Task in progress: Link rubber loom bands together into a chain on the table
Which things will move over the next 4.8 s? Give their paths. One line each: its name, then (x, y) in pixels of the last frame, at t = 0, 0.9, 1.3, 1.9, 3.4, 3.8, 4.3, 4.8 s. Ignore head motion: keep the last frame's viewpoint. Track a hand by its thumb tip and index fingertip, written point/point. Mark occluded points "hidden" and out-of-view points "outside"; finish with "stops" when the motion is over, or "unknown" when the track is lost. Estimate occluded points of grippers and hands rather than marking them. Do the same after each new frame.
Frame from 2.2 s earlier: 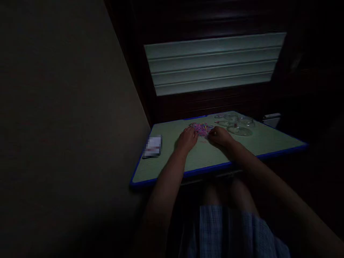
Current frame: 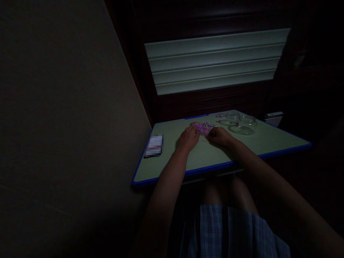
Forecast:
left hand: (199, 132)/(198, 132) (199, 128)/(199, 130) (202, 125)/(202, 128) (201, 127)/(200, 128) stops
right hand: (208, 137)/(209, 138) (208, 128)/(206, 127) (207, 132)/(203, 130) (205, 132)/(202, 129) (207, 131)/(205, 131) (207, 131)/(205, 130) (207, 135)/(201, 131) (207, 133)/(203, 130)

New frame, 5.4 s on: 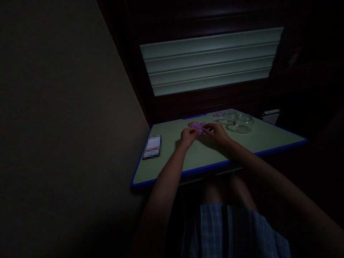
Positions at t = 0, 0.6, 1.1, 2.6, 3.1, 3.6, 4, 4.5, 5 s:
small purple-blue band chain: (200, 130) (201, 131) (206, 130) hidden hidden (240, 130) stops
right hand: (203, 130)/(202, 129) (204, 132)/(202, 132) (208, 131)/(206, 131) (249, 113)/(246, 112) (234, 118)/(230, 115) (212, 128)/(210, 127) (213, 130)/(212, 129) (213, 134)/(212, 132) (212, 133)/(211, 132)

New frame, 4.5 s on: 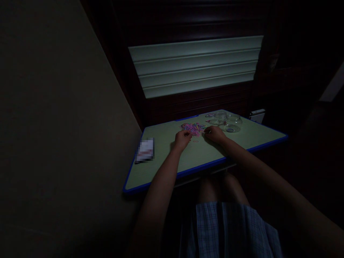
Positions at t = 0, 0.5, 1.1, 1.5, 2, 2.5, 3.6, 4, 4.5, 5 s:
small green band chain: (204, 134) (204, 133) (203, 133) (203, 132) (199, 132) (196, 133) stops
right hand: (206, 135)/(204, 133) (205, 134)/(204, 133) (206, 134)/(203, 132) (206, 134)/(203, 132) (200, 132)/(198, 133) (199, 134)/(196, 134) (198, 129)/(196, 130) (197, 131)/(196, 130) stops

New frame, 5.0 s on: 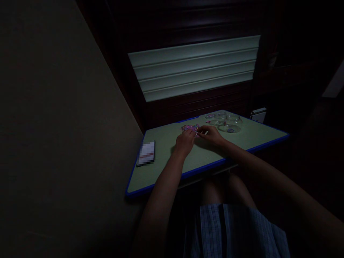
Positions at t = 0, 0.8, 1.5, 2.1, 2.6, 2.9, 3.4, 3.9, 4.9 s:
small green band chain: (196, 133) (196, 133) (196, 133) (196, 134) (196, 134) (197, 134) (205, 129) (220, 118) (233, 118)
right hand: (198, 134)/(197, 133) (198, 133)/(198, 132) (198, 131)/(196, 131) (198, 133)/(197, 133) (198, 134)/(197, 132) (199, 135)/(197, 134) (206, 130)/(204, 130) (223, 119)/(220, 116) (235, 117)/(233, 115)

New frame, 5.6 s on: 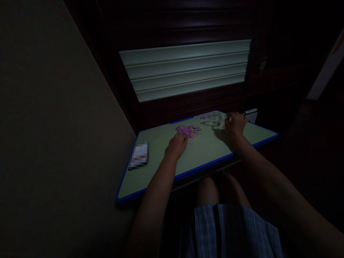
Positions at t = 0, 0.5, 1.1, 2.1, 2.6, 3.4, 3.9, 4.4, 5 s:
right hand: (229, 118)/(227, 116) (221, 120)/(218, 117) (208, 130)/(204, 128) (186, 135)/(186, 133) (185, 135)/(186, 134) (185, 135)/(186, 133) (185, 134)/(186, 134) (187, 134)/(188, 133) (188, 130)/(186, 129)

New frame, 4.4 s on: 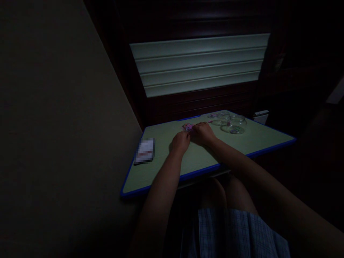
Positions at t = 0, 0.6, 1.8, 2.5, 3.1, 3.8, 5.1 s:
left hand: (190, 136)/(190, 136) (190, 135)/(189, 135) (191, 130)/(190, 130) (193, 131)/(192, 132) (189, 131)/(192, 129) (191, 134)/(195, 133) (191, 132)/(190, 131)

